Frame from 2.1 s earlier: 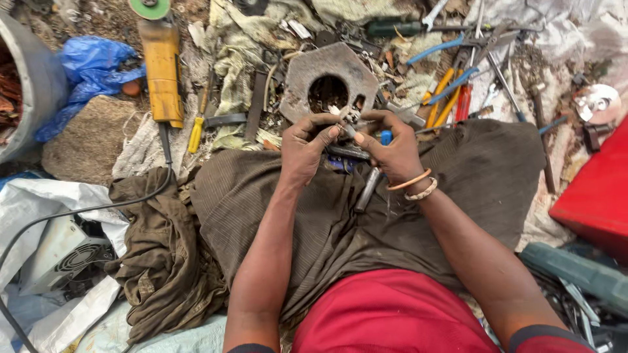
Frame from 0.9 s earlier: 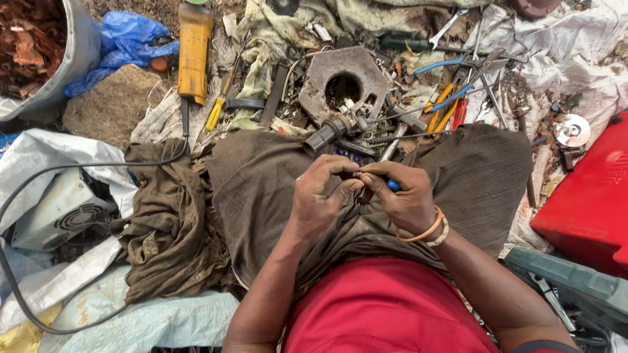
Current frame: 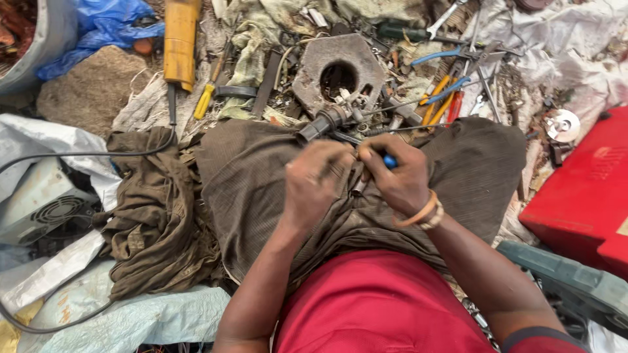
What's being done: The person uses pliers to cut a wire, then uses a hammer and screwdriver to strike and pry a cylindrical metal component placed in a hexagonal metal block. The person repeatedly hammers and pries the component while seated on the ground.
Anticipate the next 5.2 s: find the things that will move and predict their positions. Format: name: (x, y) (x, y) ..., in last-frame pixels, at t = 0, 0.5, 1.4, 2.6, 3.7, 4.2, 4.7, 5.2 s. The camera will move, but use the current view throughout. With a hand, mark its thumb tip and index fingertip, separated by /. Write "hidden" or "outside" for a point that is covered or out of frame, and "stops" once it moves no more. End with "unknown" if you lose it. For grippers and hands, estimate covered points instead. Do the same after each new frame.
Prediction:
blue-handled cutting pliers: (388, 161) (412, 150) (403, 90) (406, 76) (469, 67) (432, 75) stops
metal valve assembly with cables: (345, 110) (345, 110) (345, 110) (345, 110) (339, 97) (335, 80) (346, 93) (357, 70)
dark cylindrical metal piece: (315, 129) (315, 129) (315, 129) (315, 129) (318, 122) (325, 107) (362, 119) (383, 75)
left hand: (343, 157)/(346, 147) (332, 73)/(326, 64) (341, 72)/(337, 67) (71, 200)/outside (331, 133)/(311, 109) (328, 119)/(329, 126) (331, 125)/(319, 96) (341, 104)/(340, 49)
right hand: (362, 152)/(361, 150) (431, 118)/(423, 126) (403, 99)/(409, 98) (402, 75)/(411, 67) (468, 72)/(472, 68) (382, 105)/(378, 96) (344, 133)/(357, 113) (380, 91)/(389, 51)

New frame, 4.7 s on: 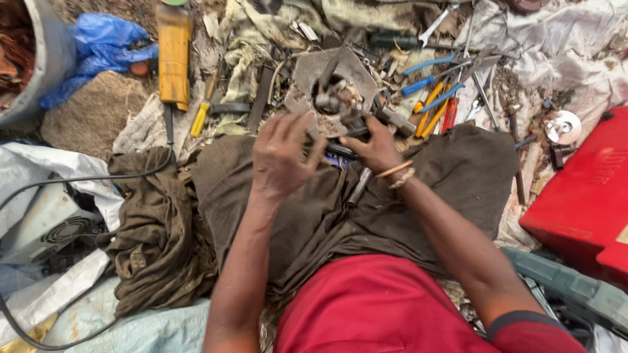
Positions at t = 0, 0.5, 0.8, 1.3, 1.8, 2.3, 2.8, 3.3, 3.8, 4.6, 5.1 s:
steel hammer: (367, 175) (367, 175) (380, 150) (406, 137) (388, 109) (453, 90) (573, 37) (397, 95) (450, 94) (433, 81) (406, 97)
metal valve assembly with cables: (341, 103) (351, 80) (358, 81) (358, 87) (356, 85) (362, 84) (386, 90) (370, 82) (368, 86) (373, 100) (368, 91)
dark cylindrical metal piece: (358, 127) (377, 84) (393, 87) (395, 90) (397, 85) (399, 80) (398, 76) (397, 72) (397, 68) hidden hidden
left hand: (325, 137)/(311, 110) (337, 112)/(333, 59) (348, 109)/(339, 68) (354, 121)/(343, 72) (355, 115)/(344, 71) (366, 110)/(353, 69) (390, 121)/(382, 81) (368, 108)/(362, 67) (362, 114)/(356, 72) (367, 123)/(371, 82) (366, 120)/(371, 83)
right hand: (340, 142)/(353, 121) (374, 99)/(382, 60) (370, 137)/(393, 129) (397, 140)/(400, 132) (382, 122)/(405, 92) (419, 111)/(430, 103) (522, 83)/(504, 82) (389, 107)/(390, 122) (413, 105)/(412, 116) (421, 122)/(421, 140) (393, 114)/(393, 131)

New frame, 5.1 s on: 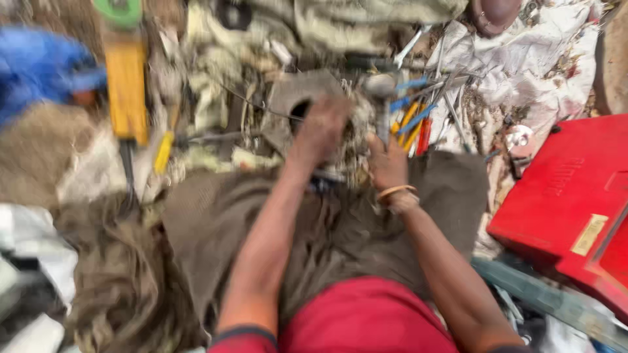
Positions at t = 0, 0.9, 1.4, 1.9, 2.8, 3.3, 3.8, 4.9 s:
steel hammer: (383, 118) (397, 112) (442, 102) (515, 86) (374, 138) (397, 126) (376, 115) (371, 128)
metal valve assembly with cables: (345, 113) (343, 106) (339, 107) (337, 109) (339, 111) (332, 101) (335, 103) (329, 100)
dark cylindrical metal piece: hidden hidden (366, 85) (360, 78) (359, 87) (351, 71) hidden hidden
left hand: (343, 138)/(348, 103) (339, 129)/(327, 92) (339, 136)/(325, 103) (340, 136)/(323, 96) (341, 133)/(327, 99) (339, 135)/(316, 94) (341, 130)/(321, 88) (333, 128)/(316, 87)
right hand: (370, 134)/(370, 149) (386, 122)/(384, 128) (402, 135)/(410, 130) (438, 130)/(445, 131) (360, 144)/(369, 138) (366, 153)/(375, 163) (366, 137)/(363, 147) (350, 153)/(360, 157)

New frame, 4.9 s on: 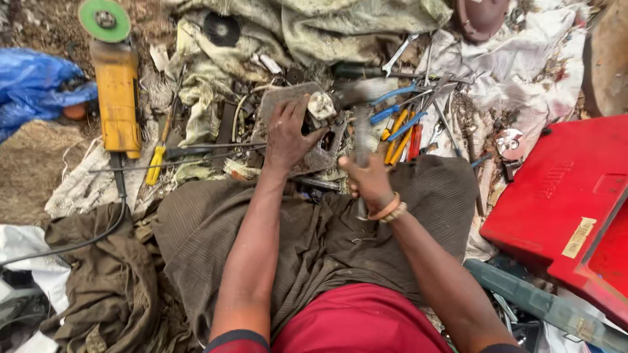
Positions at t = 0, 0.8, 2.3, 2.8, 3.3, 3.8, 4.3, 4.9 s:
steel hammer: (362, 132) (406, 112) hidden (459, 96) (432, 107) (406, 118) (395, 115) (399, 122)
metal valve assembly with cables: (321, 106) (349, 112) (330, 111) (334, 108) (331, 106) (339, 108) (333, 108) (339, 114)
dark cylindrical metal piece: hidden hidden (352, 82) (355, 86) (358, 85) (356, 90) (354, 94) (354, 99)
left hand: (326, 133)/(307, 94) (337, 133)/(332, 101) (341, 138)/(314, 103) (344, 142)/(319, 102) (339, 132)/(314, 97) (337, 127)/(321, 90) (337, 133)/(319, 96) (344, 132)/(325, 95)
right hand: (342, 158)/(353, 161) (363, 138)/(372, 139) (500, 123)/(508, 107) (410, 152)/(419, 155) (479, 127)/(486, 121) (370, 139)/(382, 129) (377, 159)/(380, 160) (365, 151)/(371, 155)

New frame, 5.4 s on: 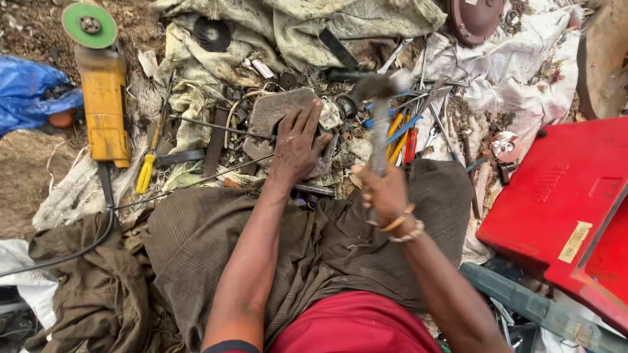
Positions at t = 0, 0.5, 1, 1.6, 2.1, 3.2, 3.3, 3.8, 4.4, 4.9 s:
steel hammer: (379, 129) (392, 137) (404, 145) (387, 158) (391, 130) (441, 99) (453, 107) (328, 185) (320, 193) (320, 193)
metal valve assembly with cables: (330, 114) (325, 111) (359, 99) (342, 98) (318, 118) (234, 153) (239, 142) (228, 113) (237, 107) (241, 110)
dark cylindrical metal piece: (347, 105) (345, 104) (390, 58) (381, 73) (354, 94) (334, 65) (334, 65) (334, 65) (329, 107) (457, 146)
left hand: (331, 137)/(316, 102) (314, 138)/(312, 102) (318, 147)/(308, 117) (297, 118)/(289, 115) (269, 151)/(264, 146) (240, 151)/(242, 151) (231, 141)/(227, 147) (219, 125)/(219, 135) (251, 126)/(234, 133) (260, 126)/(248, 132)
right hand: (357, 170)/(362, 173) (364, 169)/(368, 167) (365, 188)/(375, 187) (350, 193)/(363, 195) (362, 170)/(369, 179) (399, 151)/(409, 149) (405, 157)/(415, 164) (339, 188)/(358, 169) (342, 126)/(356, 93) (465, 137)/(475, 122)

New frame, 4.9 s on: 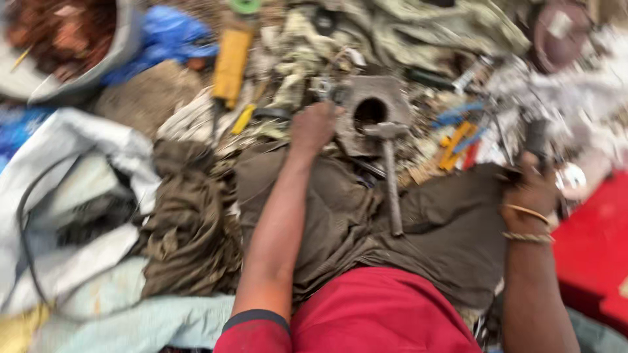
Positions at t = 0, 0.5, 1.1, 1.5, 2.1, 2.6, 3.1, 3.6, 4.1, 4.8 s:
metal valve assembly with cables: (329, 93) (333, 85) (337, 83) (397, 133) (395, 146) (383, 155) (372, 154) (354, 90) (364, 95) (342, 97)
dark cylindrical metal piece: (534, 139) (317, 184) (102, 228) stops
left hand: (342, 110)/(328, 114) (338, 101)/(336, 108) (325, 89)/(318, 87) (334, 118)/(335, 109) (347, 153)/(360, 130) (331, 137)/(383, 117) (352, 153)/(348, 150) (355, 115)/(352, 71) (369, 117)/(362, 78) (344, 83)/(335, 76)
right hand: (533, 153)/(544, 143) (350, 206)/(367, 159) (424, 177)/(428, 164) (436, 123)/(401, 108) (393, 163)/(414, 124) (372, 179)/(400, 135) (362, 165)/(390, 133) (366, 113)/(354, 74) (382, 172)/(390, 164) (382, 158)/(375, 161)

